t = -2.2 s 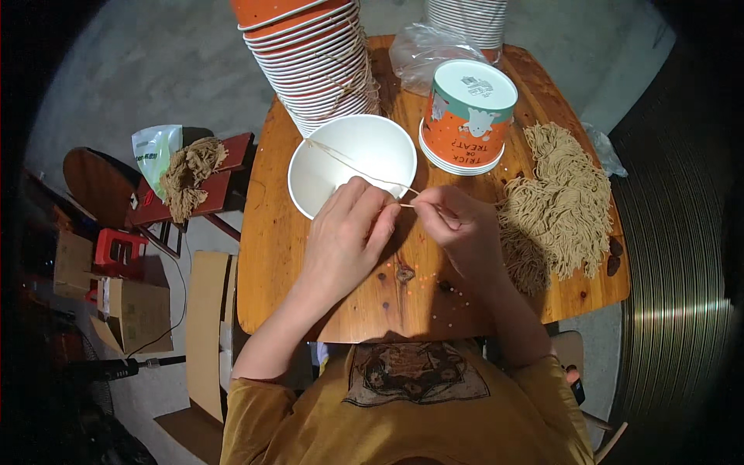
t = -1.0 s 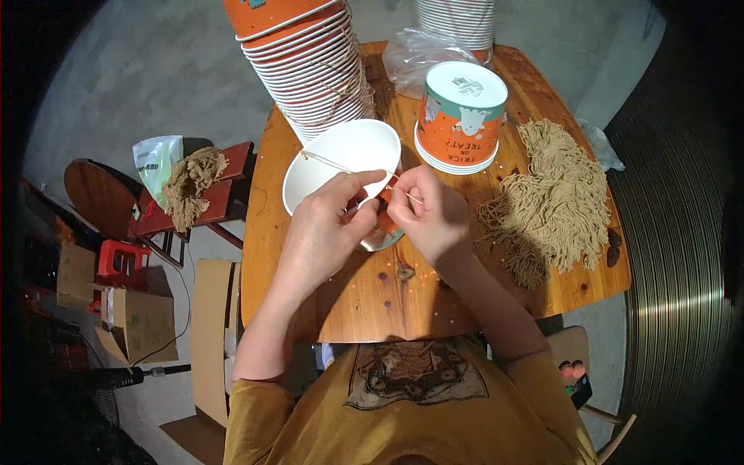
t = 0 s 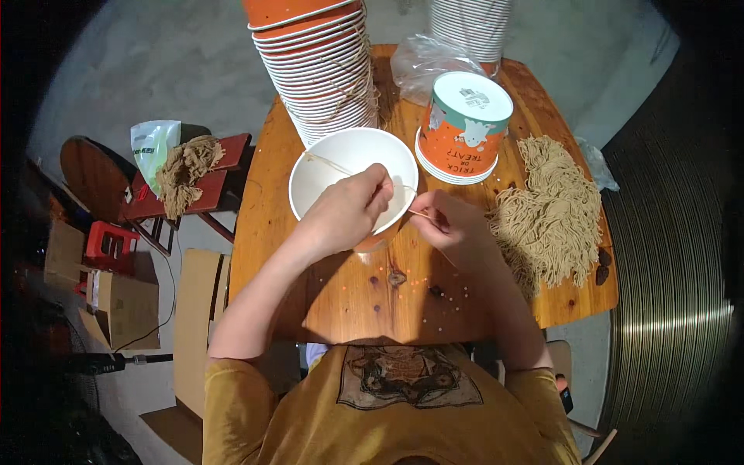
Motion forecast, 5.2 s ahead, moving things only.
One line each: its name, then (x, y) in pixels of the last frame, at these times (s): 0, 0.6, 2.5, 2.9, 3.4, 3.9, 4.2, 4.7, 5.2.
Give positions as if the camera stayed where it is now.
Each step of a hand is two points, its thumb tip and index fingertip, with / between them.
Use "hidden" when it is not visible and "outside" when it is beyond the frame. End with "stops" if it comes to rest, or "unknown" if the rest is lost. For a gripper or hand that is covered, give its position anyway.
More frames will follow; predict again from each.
piece of tan twine: (355, 176) (352, 170) (382, 164) (377, 162) (361, 163) (360, 163) (357, 163) (354, 166) (366, 168)
left hand: (388, 192)/(379, 197) (409, 177)/(413, 188) (415, 193)/(418, 197) (415, 192)/(418, 195) (416, 193)/(419, 196) (418, 193)/(420, 197) (418, 193)/(422, 195) (413, 192)/(420, 185) (409, 206)/(411, 189)
right hand: (419, 220)/(422, 212) (430, 187)/(427, 179) (429, 182)/(430, 174) (429, 202)/(434, 194) (427, 202)/(433, 194) (427, 204)/(437, 193) (421, 203)/(428, 193) (420, 212)/(420, 204) (429, 208)/(434, 192)

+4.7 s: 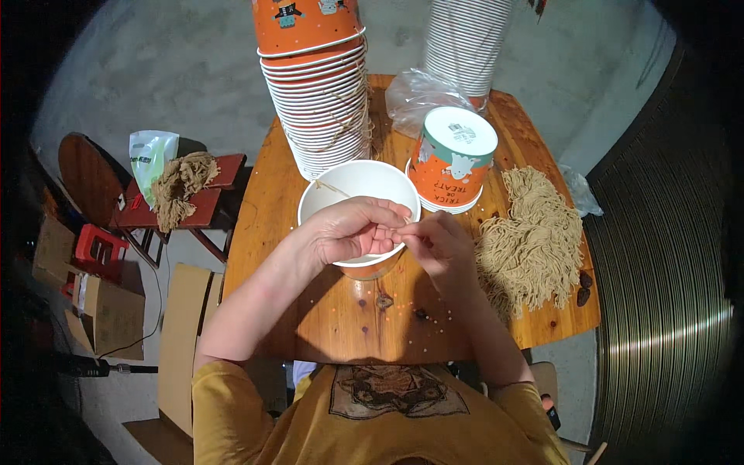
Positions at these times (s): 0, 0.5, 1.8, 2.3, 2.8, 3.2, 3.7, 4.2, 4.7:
piece of tan twine: (348, 195) (359, 197) (362, 202) (357, 196) (383, 202) (389, 204) (389, 205) (372, 204) (367, 202)
left hand: (401, 221)/(408, 215) (397, 234)/(400, 218) (399, 230)/(395, 224) (395, 226)/(392, 215) (402, 227)/(396, 204) (406, 230)/(402, 206) (405, 232)/(403, 208) (409, 239)/(411, 216) (400, 233)/(397, 232)
right hand: (407, 239)/(408, 232) (416, 236)/(421, 221) (414, 238)/(420, 234) (413, 236)/(419, 233) (417, 235)/(420, 225) (418, 238)/(422, 231) (420, 239)/(423, 230) (420, 235)/(421, 230) (424, 235)/(425, 229)

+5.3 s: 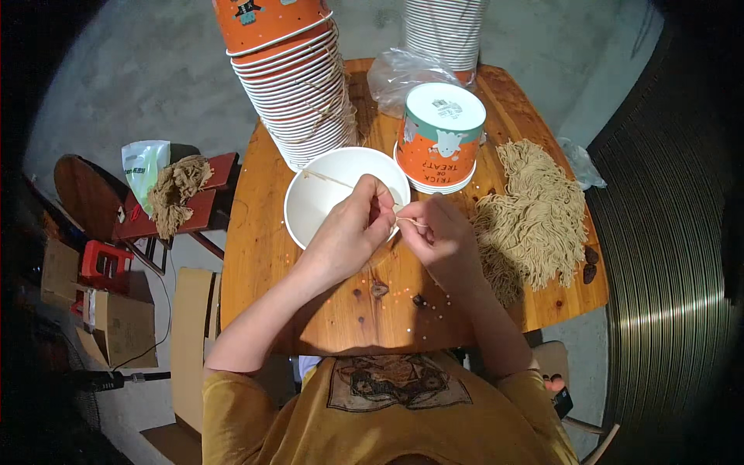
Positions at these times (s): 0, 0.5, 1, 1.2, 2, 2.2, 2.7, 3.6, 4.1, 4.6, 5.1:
orange Halloween paper bucket: (346, 203) (346, 203) (346, 203) (346, 203) (343, 203) (353, 209) (348, 207) (347, 202) (343, 205) (339, 204) (305, 235)
piece of tan twine: (352, 187) (348, 183) (349, 182) (348, 182) (362, 198) (364, 188) (353, 195) (355, 186) (366, 194) (362, 190) hidden
left hand: (390, 215)/(382, 205) (381, 214)/(375, 204) (381, 215)/(379, 202) (380, 217)/(381, 205) (363, 260)/(353, 252) (350, 264)/(344, 255) (364, 244)/(358, 240) (365, 226)/(356, 238) (361, 251)/(349, 252) (362, 261)/(362, 248) (269, 142)/(275, 129)
right hand: (406, 223)/(409, 214) (414, 228)/(418, 216) (420, 228)/(424, 217) (420, 230)/(423, 224) (407, 217)/(408, 203) (372, 209)/(371, 201) (365, 210)/(365, 202) (371, 197)/(369, 193) (380, 184)/(375, 180) (376, 182)/(372, 179) (415, 184)/(390, 145)

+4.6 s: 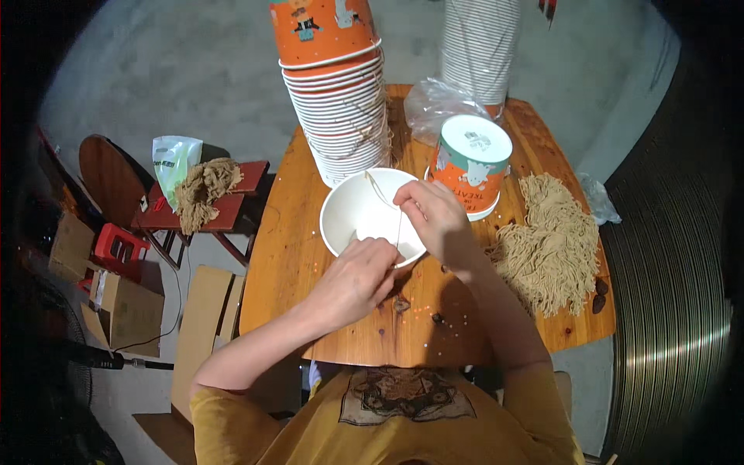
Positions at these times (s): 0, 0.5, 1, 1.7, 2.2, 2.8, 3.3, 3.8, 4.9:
orange Halloween paper bucket: (375, 220) (348, 243) outside outside outside (324, 36) stops
orange Halloween paper bucket: (470, 164) (470, 164) (470, 164) (470, 164) (470, 164) (470, 164) (464, 170) (484, 157) (506, 204)
short stack of orange paper buckets: (478, 215) (478, 215) (478, 215) (478, 215) (478, 215) (478, 215) (452, 222) (466, 205) (465, 170)
left hand: (390, 275)/(392, 262) (321, 154)/(328, 144) outside outside (289, 2)/(292, 2) (279, 106)/(272, 98) (426, 190)/(434, 193) (434, 167)/(442, 165) (414, 172)/(420, 173)
right hand: (409, 204)/(406, 200) (449, 208)/(427, 170) (498, 29)/(505, 6) outside (347, 15)/outside (430, 91)/(436, 80) (485, 152)/(491, 151) (517, 148)/(522, 150) (572, 232)/(567, 227)

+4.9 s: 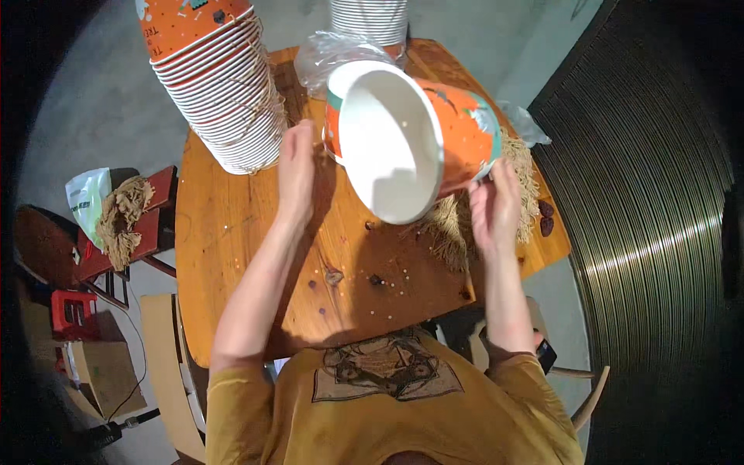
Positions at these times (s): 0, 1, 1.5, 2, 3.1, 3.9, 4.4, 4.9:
orange Halloween paper bucket: (418, 142) (272, 186) (266, 179) (261, 179) (261, 179) (258, 198) stops
piece of tan twine: hidden hidden hidden (329, 247) (328, 228) (322, 194) (309, 194) (298, 203)
left hand: (310, 132)/(318, 132) (257, 204)/(259, 187) (251, 227)/(257, 211) (310, 266)/(305, 243) (310, 246)/(309, 235) (274, 206)/(275, 181) (278, 213)/(280, 179) (289, 211)/(292, 187)
right hand: (501, 158)/(495, 154) (474, 196)/(462, 185) (449, 198)/(449, 193) (320, 250)/(321, 244) (335, 229)/(338, 228) (311, 201)/(319, 189) stops

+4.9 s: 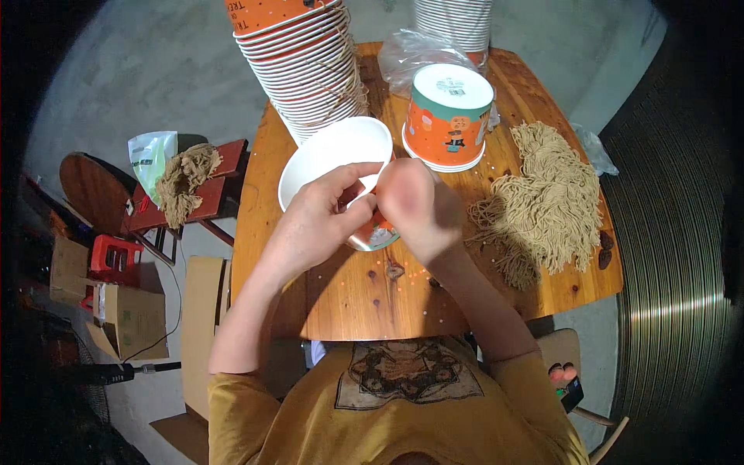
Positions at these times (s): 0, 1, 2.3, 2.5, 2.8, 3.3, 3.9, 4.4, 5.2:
orange Halloween paper bucket: (343, 181) (350, 189) (346, 193) (354, 197) stops
piece of tan twine: (377, 192) (405, 205) (408, 194) (415, 188) (408, 189) (414, 189) (433, 210) (432, 207) (435, 196)
left hand: (368, 197)/(372, 175) (391, 205)/(387, 207) (408, 199)/(400, 201) (416, 197)/(406, 195) (421, 201)/(412, 201) (416, 178)/(423, 181) (418, 221)/(430, 204) (420, 191)/(421, 197) (432, 208)/(433, 200)
right hand: (388, 192)/(397, 183) (408, 212)/(415, 207) (415, 179)/(406, 186) (420, 177)/(411, 180) (413, 179)/(409, 179) (423, 179)/(417, 175) (455, 198)/(451, 193) (453, 204)/(454, 212) (441, 191)/(445, 195)

